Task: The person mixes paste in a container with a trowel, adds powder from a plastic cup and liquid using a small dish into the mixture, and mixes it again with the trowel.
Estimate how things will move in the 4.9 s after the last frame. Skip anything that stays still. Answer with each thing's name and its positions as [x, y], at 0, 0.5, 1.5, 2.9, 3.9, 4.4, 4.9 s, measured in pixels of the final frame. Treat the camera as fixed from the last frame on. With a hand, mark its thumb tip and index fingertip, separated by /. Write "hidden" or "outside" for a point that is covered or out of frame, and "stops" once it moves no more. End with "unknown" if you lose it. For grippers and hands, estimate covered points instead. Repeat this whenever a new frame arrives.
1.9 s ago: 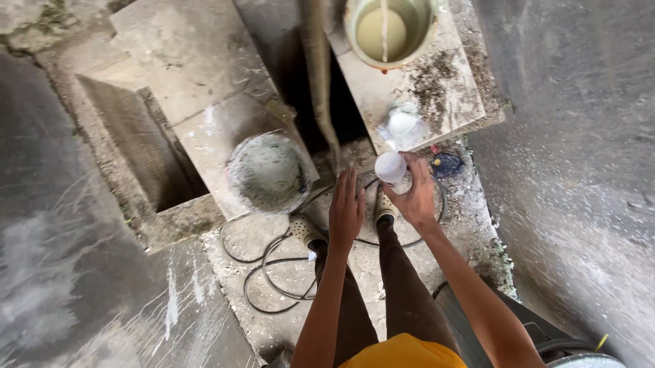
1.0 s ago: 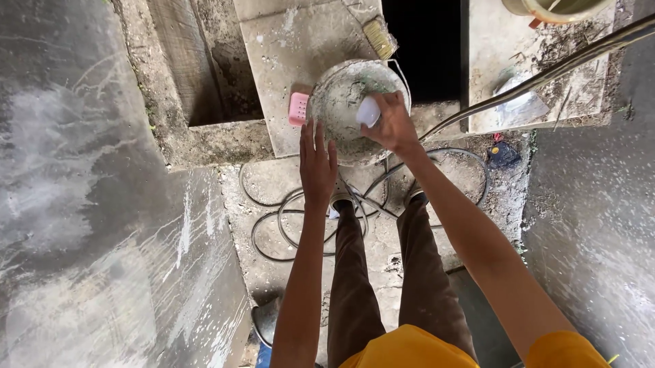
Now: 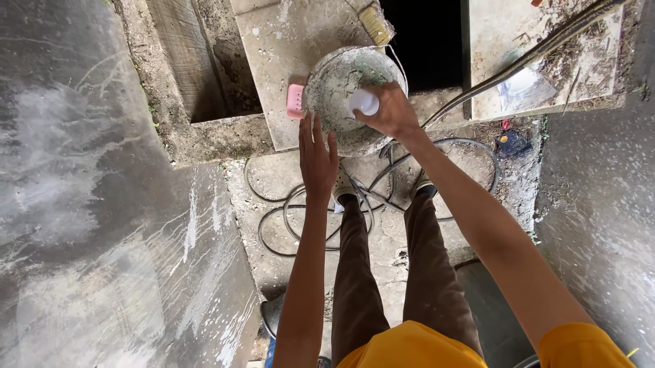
small white plastic cup: [363, 103] [356, 100] [535, 141] [498, 101] [490, 108] [525, 104] [555, 112]
left hand: [331, 133]/[316, 114] [332, 131]/[317, 111] [487, 151]/[471, 126] [478, 101]/[470, 100] [469, 99]/[464, 102] [481, 100]/[452, 99] [510, 115]/[490, 97]
right hand: [358, 111]/[366, 87] [347, 112]/[352, 78] [516, 157]/[549, 121] [494, 114]/[504, 88] [496, 122]/[500, 97] [511, 117]/[528, 92] [538, 122]/[567, 100]

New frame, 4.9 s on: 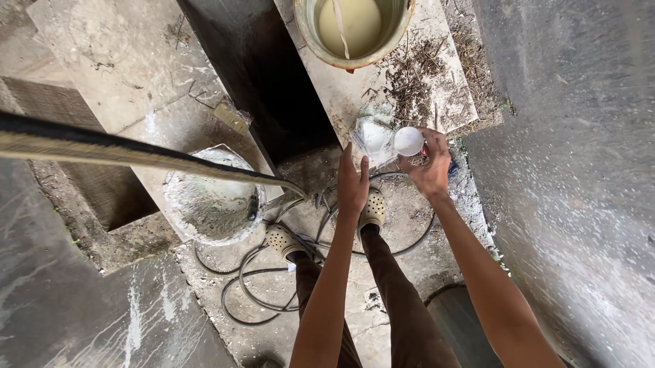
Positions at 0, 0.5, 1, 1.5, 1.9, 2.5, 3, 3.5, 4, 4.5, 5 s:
small white plastic cup: [408, 142] [401, 181] [286, 219] [232, 193] [245, 183] [260, 220] [375, 175] [390, 115] [378, 120] [369, 122] [365, 119]
left hand: [365, 158]/[349, 144] [362, 199]/[349, 177] [252, 223]/[233, 206] [196, 229]/[174, 217] [201, 224]/[181, 213] [232, 230]/[222, 217] [339, 194]/[320, 175] [342, 118]/[343, 119] [339, 116]/[342, 114] [346, 116]/[349, 112] [349, 119]/[355, 116]
right hand: [397, 154]/[415, 129] [391, 197]/[408, 170] [287, 233]/[286, 199] [240, 204]/[227, 176] [246, 196]/[240, 172] [258, 238]/[255, 202] [370, 194]/[378, 160] [391, 130]/[395, 99] [379, 139]/[379, 106] [373, 135]/[369, 102] [365, 133]/[362, 105]

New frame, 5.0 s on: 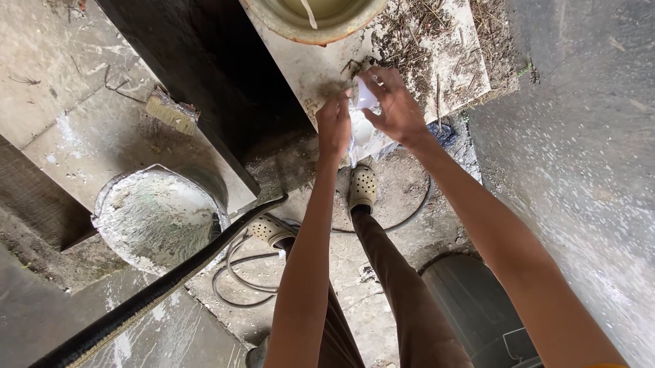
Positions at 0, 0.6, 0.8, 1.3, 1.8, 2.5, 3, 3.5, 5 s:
small white plastic cup: [363, 93] [389, 88] [407, 102] [381, 179] [237, 254] [202, 202] [251, 249] [396, 180] [362, 107]
left hand: [343, 94]/[350, 89] [340, 97]/[349, 86] [347, 118]/[347, 97] [347, 209]/[334, 177] [190, 277]/[173, 255] [154, 277]/[135, 261] [201, 262]/[183, 244] [339, 228]/[333, 208] [335, 114]/[340, 104]
right hand: [364, 111]/[360, 75] [384, 107]/[396, 71] [397, 121]/[421, 85] [369, 201]/[398, 164] [244, 272]/[235, 240] [196, 215]/[202, 186] [254, 265]/[246, 233] [382, 198]/[406, 161] [360, 133]/[353, 98]

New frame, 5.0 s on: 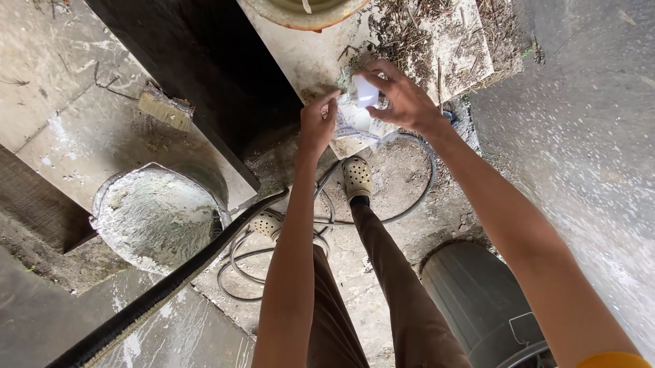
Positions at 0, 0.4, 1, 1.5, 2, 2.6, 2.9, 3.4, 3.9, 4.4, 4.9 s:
small white plastic cup: [365, 90] [360, 91] [355, 87] [406, 76] [395, 166] [248, 256] [214, 257] [199, 252] [201, 233] [201, 190] [203, 192]
left hand: [338, 98]/[343, 88] [340, 104]/[341, 74] [340, 99]/[344, 74] [349, 105]/[346, 80] [351, 200]/[342, 169] [238, 270]/[219, 252] [205, 275]/[200, 270] [191, 259]/[184, 251] [163, 256]/[156, 247] [159, 258]/[142, 247] [164, 237]/[148, 227]
right hand: [364, 117]/[356, 80] [360, 111]/[358, 73] [352, 106]/[355, 71] [395, 107]/[409, 63] [380, 189]/[413, 147] [261, 272]/[253, 237] [230, 273]/[215, 238] [219, 268]/[195, 233] [219, 245]/[195, 218] [207, 200]/[198, 169] [210, 205]/[199, 171]

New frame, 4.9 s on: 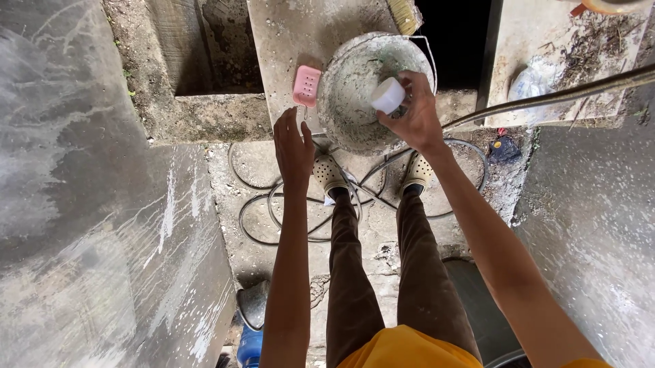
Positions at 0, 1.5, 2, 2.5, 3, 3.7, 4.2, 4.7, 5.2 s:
small white plastic cup: [388, 96] [355, 23] [343, 10] stops
pink plastic soap dish: [306, 86] [294, 78] [304, 76] [355, 120] [359, 139] [420, 191] [590, 237] outside outside
left hand: [304, 124]/[295, 108] [308, 90]/[279, 58] [318, 91]/[279, 50] [363, 144]/[321, 82] [333, 171]/[331, 170] [340, 164]/[329, 134] [528, 212]/[531, 178] [551, 47]/[541, 17] outside
right hand: [377, 112]/[395, 76] [359, 49]/[368, 7] [337, 34]/[345, 11] [362, 133]/[362, 96] [367, 155]/[374, 117] [417, 217]/[440, 168] [558, 257]/[622, 225] [624, 151]/outside [648, 43]/outside

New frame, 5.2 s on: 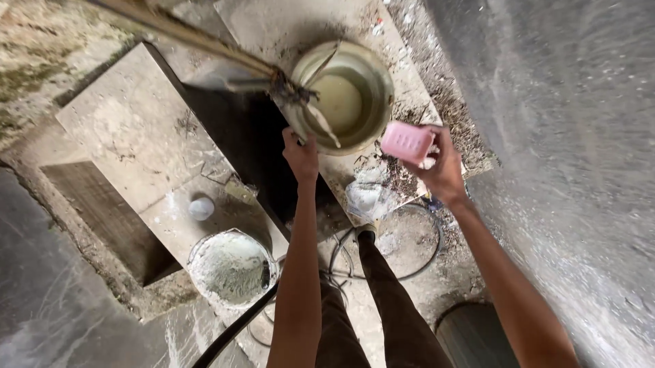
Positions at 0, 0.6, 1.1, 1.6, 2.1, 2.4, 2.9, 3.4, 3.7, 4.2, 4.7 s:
pink plastic soap dish: [407, 142] [341, 95] [327, 108] [338, 106] [362, 126] [375, 174] [373, 267] [286, 286] [261, 259] [263, 249] [254, 245]
pale green water bucket on a rope: [340, 97] [333, 102] [327, 96] [318, 100] [345, 117] stops
left hand: [311, 135]/[299, 132] [308, 136]/[297, 131] [303, 131]/[290, 125] [284, 134]/[267, 128] [328, 199]/[311, 181] [348, 260]/[342, 241] [302, 316]/[294, 296] [249, 309]/[233, 296] [235, 299]/[219, 288] [234, 298]/[218, 287] [233, 293]/[218, 280]
right hand: [401, 162]/[419, 130] [348, 93]/[347, 74] [338, 123]/[340, 96] [340, 126]/[346, 88] [366, 145]/[369, 111] [379, 196]/[390, 156] [375, 284]/[387, 255] [294, 301]/[293, 273] [273, 267]/[255, 251] [259, 264]/[258, 250] [260, 267]/[257, 235]

